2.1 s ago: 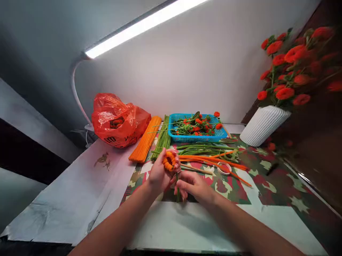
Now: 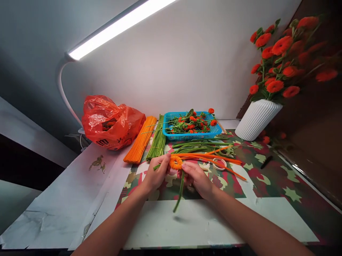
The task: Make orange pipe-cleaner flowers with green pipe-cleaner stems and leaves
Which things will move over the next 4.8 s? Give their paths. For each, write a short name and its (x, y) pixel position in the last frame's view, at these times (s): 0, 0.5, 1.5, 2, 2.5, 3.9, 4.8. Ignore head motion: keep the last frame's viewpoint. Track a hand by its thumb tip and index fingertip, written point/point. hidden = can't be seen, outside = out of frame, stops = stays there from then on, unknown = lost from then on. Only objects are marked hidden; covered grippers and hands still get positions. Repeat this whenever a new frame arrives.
orange pipe-cleaner flower with green stem: (176, 163) (170, 165) (176, 166) (177, 166) (169, 166) (174, 163) (180, 167)
left hand: (173, 154)/(169, 169) (162, 143)/(161, 161) (180, 161)/(178, 165) (174, 154)/(176, 164) (166, 146)/(162, 162) (175, 160)/(174, 162) (178, 161)/(179, 164)
right hand: (181, 165)/(182, 173) (176, 171)/(180, 181) (181, 172)/(188, 183) (183, 172)/(187, 184) (176, 178)/(181, 189) (180, 174)/(185, 183) (182, 168)/(179, 174)

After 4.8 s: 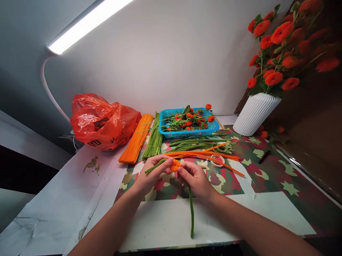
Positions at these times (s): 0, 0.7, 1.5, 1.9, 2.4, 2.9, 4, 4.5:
left hand: (174, 160)/(175, 163) (170, 157)/(172, 158) (177, 162)/(180, 166) (175, 162)/(177, 168) (172, 157)/(176, 166) (176, 162)/(175, 166) (153, 143)/(152, 162) (165, 153)/(169, 156)
right hand: (178, 167)/(175, 173) (179, 166)/(181, 161) (179, 165)/(176, 167) (179, 165)/(176, 169) (177, 165)/(176, 170) (177, 166)/(176, 169) (178, 170)/(181, 177) (181, 162)/(183, 168)

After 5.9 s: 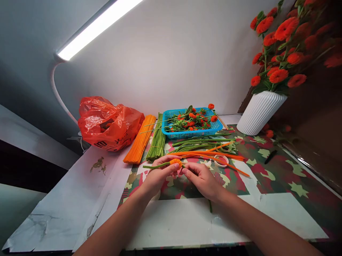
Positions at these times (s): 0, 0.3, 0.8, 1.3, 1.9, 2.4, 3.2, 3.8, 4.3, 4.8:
left hand: (180, 165)/(180, 159) (180, 165)/(180, 161) (183, 168)/(182, 167) (180, 162)/(180, 161) (180, 162)/(180, 158) (173, 154)/(180, 158) (175, 157)/(175, 159) (180, 162)/(181, 165) (178, 160)/(177, 161) (175, 157)/(171, 174)

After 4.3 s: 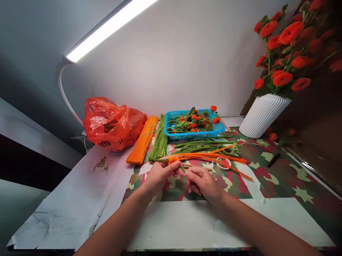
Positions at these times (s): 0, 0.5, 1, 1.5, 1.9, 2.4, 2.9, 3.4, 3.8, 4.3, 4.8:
orange pipe-cleaner flower with green stem: (174, 161) (181, 167) (175, 169) (178, 168) (179, 169) (183, 169) (182, 168) (185, 166) (182, 169) (180, 166) (183, 167)
left hand: (180, 162)/(179, 162) (177, 158)/(173, 175) (169, 149)/(168, 166) (175, 156)/(174, 168) (177, 157)/(179, 166) (181, 166)/(181, 170) (180, 163)/(182, 167) (183, 164)/(182, 166) (180, 161)/(184, 162) (178, 159)/(181, 158) (186, 167)/(182, 169)
right hand: (184, 172)/(190, 183) (184, 170)/(187, 183) (180, 176)/(186, 189) (184, 172)/(188, 185) (185, 174)/(191, 187) (186, 172)/(192, 185) (186, 171)/(192, 183) (187, 169)/(192, 182) (189, 174)/(193, 181) (188, 168)/(188, 173) (185, 171)/(187, 176)

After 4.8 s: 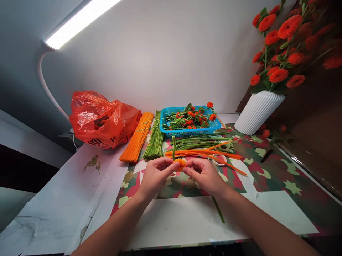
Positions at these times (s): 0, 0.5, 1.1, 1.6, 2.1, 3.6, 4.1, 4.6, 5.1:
orange pipe-cleaner flower with green stem: (180, 164) (180, 165) (176, 174) (178, 177) (174, 173) (183, 165) (185, 163) (183, 164) (181, 167)
left hand: (182, 164)/(178, 166) (179, 162)/(179, 163) (179, 164)/(182, 177) (182, 166)/(181, 178) (175, 162)/(176, 172) (183, 163)/(187, 168) (186, 169)/(185, 160) (183, 168)/(183, 162) (185, 172)/(186, 164)
right hand: (181, 168)/(183, 173) (182, 169)/(182, 173) (184, 172)/(181, 163) (180, 167)/(181, 169) (178, 177)/(172, 177) (188, 169)/(189, 171) (190, 165)/(189, 167) (187, 173)/(186, 175) (187, 168)/(188, 171)

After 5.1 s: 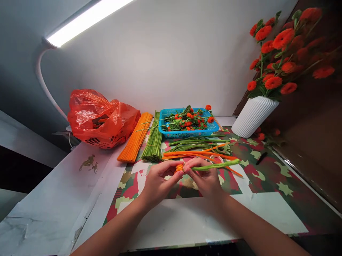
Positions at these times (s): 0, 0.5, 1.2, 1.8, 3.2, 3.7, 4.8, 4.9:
left hand: (183, 173)/(184, 165) (185, 178)/(185, 166) (181, 171)/(182, 166) (181, 166)/(175, 166) (176, 168)/(174, 164) (185, 173)/(185, 165) (182, 167)/(186, 158) (183, 168)/(186, 157)
right hand: (185, 169)/(186, 172) (185, 160)/(182, 164) (184, 167)/(182, 165) (184, 164)/(183, 168) (184, 163)/(183, 159) (184, 167)/(185, 168) (182, 170)/(182, 168) (184, 169)/(182, 170)

